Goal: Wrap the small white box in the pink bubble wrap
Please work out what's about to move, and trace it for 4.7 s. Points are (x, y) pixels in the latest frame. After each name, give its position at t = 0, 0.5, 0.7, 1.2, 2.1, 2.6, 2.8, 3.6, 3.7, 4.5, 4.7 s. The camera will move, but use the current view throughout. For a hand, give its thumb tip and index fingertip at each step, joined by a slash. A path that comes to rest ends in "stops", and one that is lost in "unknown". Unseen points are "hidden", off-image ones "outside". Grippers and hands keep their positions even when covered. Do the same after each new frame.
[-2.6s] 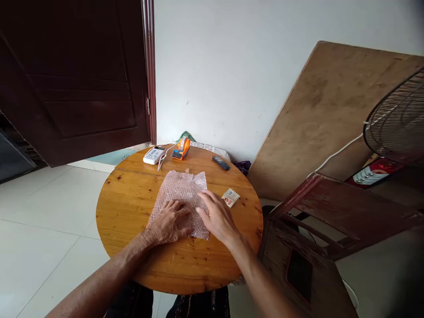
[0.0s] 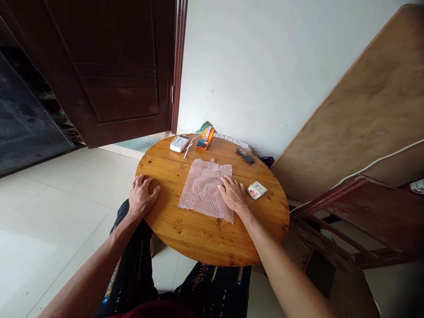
small white box: (257, 190) (257, 190) (257, 190) (257, 190) (257, 190) (257, 190) (257, 190) (255, 184) (234, 178) (216, 185) (215, 184)
left hand: (156, 186)/(152, 180) (155, 186)/(152, 179) (155, 186)/(152, 180) (155, 186)/(152, 181) (203, 187)/(206, 179) (209, 194)/(206, 178) (217, 200)/(213, 185) (224, 218)/(223, 195) (224, 218)/(224, 193) (199, 191)/(202, 185) (199, 191)/(203, 184)
right hand: (221, 185)/(219, 179) (219, 183)/(217, 177) (219, 184)/(217, 177) (219, 184)/(218, 178) (220, 185)/(218, 179) (225, 185)/(223, 180) (226, 186)/(223, 181) (250, 182)/(251, 176) (232, 181)/(230, 171) (216, 191)/(214, 179) (217, 191)/(214, 183)

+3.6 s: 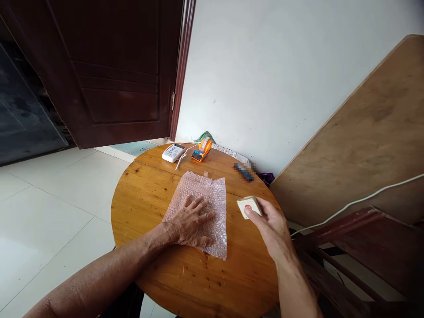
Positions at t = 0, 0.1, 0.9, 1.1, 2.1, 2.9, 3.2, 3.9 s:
pink bubble wrap sheet: (199, 211) (199, 211) (199, 211) (199, 211) (199, 211) (199, 213) (206, 197) (205, 195)
small white box: (249, 208) (225, 200) (205, 203) (205, 202) (201, 203) (200, 204) (204, 203) (204, 203)
left hand: (212, 245)/(213, 215) (211, 245)/(215, 213) (187, 208)/(191, 200) (186, 209)/(192, 200) (181, 202)/(189, 198) (186, 236)/(189, 238) (192, 202)/(194, 203) (197, 197)/(198, 196)
right hand: (244, 205)/(246, 196) (223, 203)/(222, 189) (206, 211)/(204, 195) (207, 210)/(204, 200) (204, 212)/(201, 193) (204, 211)/(202, 197) (217, 194)/(207, 195) (211, 201)/(213, 206)

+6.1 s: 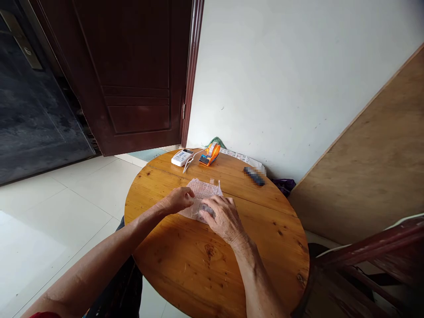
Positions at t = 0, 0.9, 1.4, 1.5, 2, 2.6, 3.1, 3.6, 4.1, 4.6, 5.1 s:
pink bubble wrap sheet: (201, 200) (201, 198) (210, 198) (210, 198) (217, 205) (215, 205) (211, 200) (212, 201) (213, 204) stops
left hand: (189, 202)/(192, 200) (189, 203)/(188, 202) (200, 208)/(204, 208) (203, 209)/(205, 212) (204, 211)/(211, 207) (208, 214)/(213, 209) (209, 213)/(213, 207) (206, 211)/(209, 201) (203, 214)/(212, 200) (204, 217)/(214, 210) (202, 219)/(216, 209)
right hand: (201, 210)/(200, 205) (202, 209)/(198, 208) (205, 211)/(201, 204) (210, 211)/(203, 204) (226, 206)/(237, 201) (219, 208)/(221, 200) (211, 202)/(211, 197) (207, 216)/(205, 193) (218, 209)/(214, 198) (221, 204)/(221, 202) (212, 196)/(215, 202)

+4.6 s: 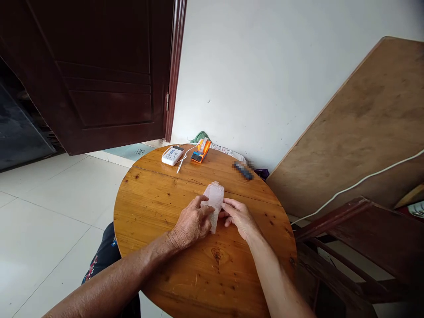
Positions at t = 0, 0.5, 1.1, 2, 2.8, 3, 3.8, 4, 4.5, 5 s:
pink bubble wrap sheet: (212, 205) (211, 204) (210, 203) (211, 204) (209, 221) (206, 225) (210, 213) (206, 215) stops
left hand: (206, 218)/(214, 210) (205, 222)/(218, 209) (206, 222)/(217, 212) (203, 216)/(206, 203) (208, 219)/(207, 214) (202, 229)/(208, 214) (211, 216)/(209, 201) (207, 213)/(204, 196) (206, 210)/(202, 193) (205, 209)/(202, 191)
right hand: (221, 203)/(219, 201) (212, 196)/(214, 201) (212, 195)/(216, 201) (212, 196)/(212, 194) (212, 224)/(208, 219) (210, 233)/(206, 217) (212, 206)/(211, 211) (209, 206)/(209, 212) (211, 205)/(206, 206) (206, 197)/(205, 205)

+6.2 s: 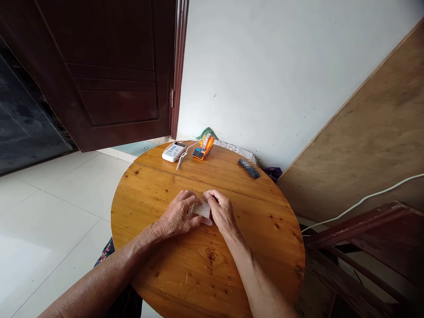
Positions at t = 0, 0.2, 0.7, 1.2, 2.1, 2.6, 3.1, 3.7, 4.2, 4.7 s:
left hand: (203, 216)/(204, 206) (201, 215)/(202, 204) (201, 215)/(201, 201) (202, 215)/(202, 206) (203, 215)/(202, 207) (205, 218)/(202, 207) (201, 212)/(200, 206) (193, 204)/(193, 203) (209, 219)/(200, 208) (204, 212)/(201, 205)
right hand: (206, 192)/(205, 200) (206, 195)/(204, 200) (208, 204)/(201, 206) (209, 207)/(200, 207) (207, 209)/(201, 213) (213, 206)/(210, 210) (212, 207)/(208, 211) (217, 194)/(216, 203) (202, 186)/(205, 191) (206, 209)/(201, 209)

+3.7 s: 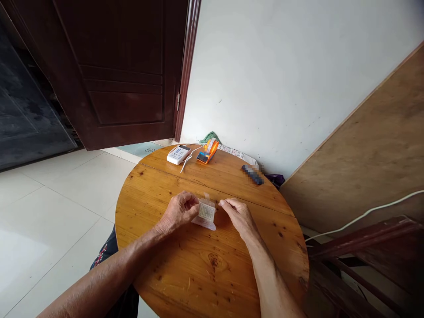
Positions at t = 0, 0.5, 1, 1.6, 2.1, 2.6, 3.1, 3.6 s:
left hand: (196, 208)/(197, 207) (213, 224)/(204, 213) (208, 217)/(204, 210) (208, 220)/(204, 213) (202, 217)/(205, 211) (202, 218)/(205, 211) (198, 216)/(205, 212) (194, 209)/(199, 205)
right hand: (221, 200)/(219, 208) (206, 190)/(208, 196) (210, 215)/(205, 214) (228, 221)/(219, 220) (216, 215)/(208, 209) (221, 222)/(213, 220) (212, 216)/(204, 212) (227, 229)/(221, 229)

